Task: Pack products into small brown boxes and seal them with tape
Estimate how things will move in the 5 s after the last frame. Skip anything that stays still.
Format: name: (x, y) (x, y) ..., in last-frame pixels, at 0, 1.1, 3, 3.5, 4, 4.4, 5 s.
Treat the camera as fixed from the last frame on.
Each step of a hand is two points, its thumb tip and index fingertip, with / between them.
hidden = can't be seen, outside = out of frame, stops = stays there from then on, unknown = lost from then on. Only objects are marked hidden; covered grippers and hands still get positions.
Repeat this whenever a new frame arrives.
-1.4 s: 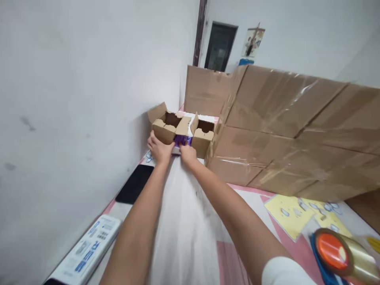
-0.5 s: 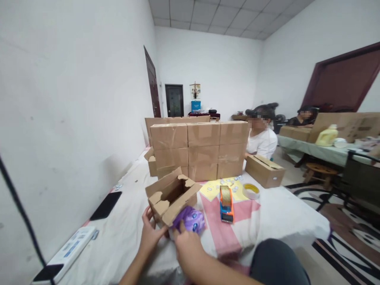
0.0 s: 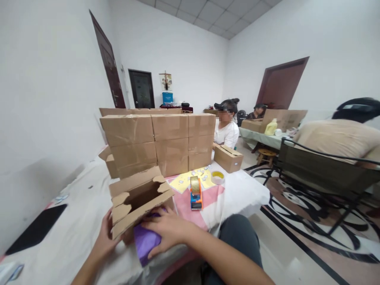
small brown cardboard box: (140, 205) (140, 205) (147, 221) (146, 220) (144, 220) (146, 215) (150, 209)
purple tissue pack: (147, 238) (148, 241) (134, 179) (140, 207) (143, 210) (145, 212) (153, 207)
left hand: (128, 230)/(113, 209) (128, 231)/(114, 209) (130, 234)/(122, 210) (132, 240)/(125, 209) (134, 241)/(125, 209) (134, 237)/(125, 208) (135, 234)/(123, 204)
right hand: (149, 257)/(139, 229) (154, 252)/(142, 228) (142, 206)/(135, 162) (146, 213)/(124, 202) unknown

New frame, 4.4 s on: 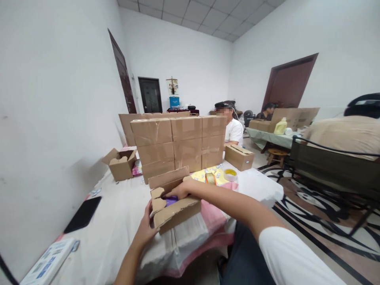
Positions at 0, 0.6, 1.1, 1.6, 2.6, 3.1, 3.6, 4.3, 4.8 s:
small brown cardboard box: (174, 203) (180, 196) (186, 205) (188, 203) (187, 199) stops
purple tissue pack: (172, 202) (178, 197) hidden hidden hidden hidden hidden hidden hidden
orange and blue tape dispenser: (210, 180) (210, 180) (210, 180) (210, 180) (220, 185) (225, 188) (225, 189) (223, 188) (222, 189)
left hand: (164, 222)/(153, 199) (167, 218)/(153, 194) (158, 206)/(152, 192) (177, 209)/(176, 199) (188, 205)/(185, 198) (219, 193)/(216, 197) (225, 194)/(221, 202) (225, 197)/(221, 205) (227, 204)/(219, 201)
right hand: (173, 203)/(165, 201) (197, 186)/(192, 177) (198, 184)/(193, 183) (213, 176)/(211, 174) unknown

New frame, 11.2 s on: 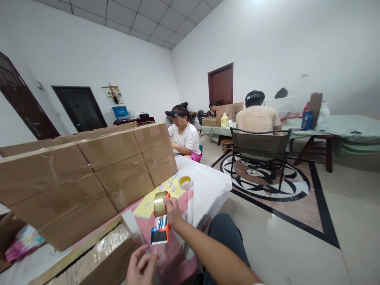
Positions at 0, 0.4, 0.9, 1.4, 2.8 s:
orange and blue tape dispenser: (161, 218) (160, 220) (159, 219) (158, 222) (154, 224)
right hand: (164, 195)/(167, 208) (164, 196)/(164, 206) (163, 196)/(163, 205) (163, 197)/(164, 204) (161, 198)/(159, 207)

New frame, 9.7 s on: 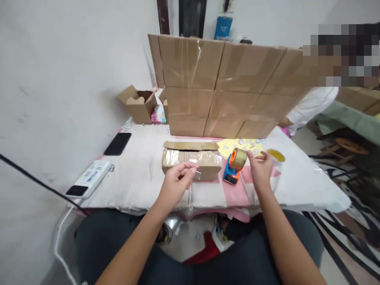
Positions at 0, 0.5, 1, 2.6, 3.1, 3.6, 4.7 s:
small brown cardboard box: (191, 159) (191, 159) (191, 157) hidden hidden (178, 165) (174, 169)
strip of clear tape: (196, 169) (193, 168) (184, 147) hidden hidden hidden hidden
small white sticker: hidden hidden hidden (250, 142) (250, 136) (250, 161) hidden
left hand: (196, 168)/(198, 170) (196, 172)/(200, 171) (179, 164)/(183, 147) unknown
right hand: (248, 151)/(256, 151) (195, 156)/(196, 161) (183, 149)/(186, 152) (251, 144)/(249, 145) (255, 136)/(251, 136) (250, 160)/(251, 157) (207, 182)/(211, 162)

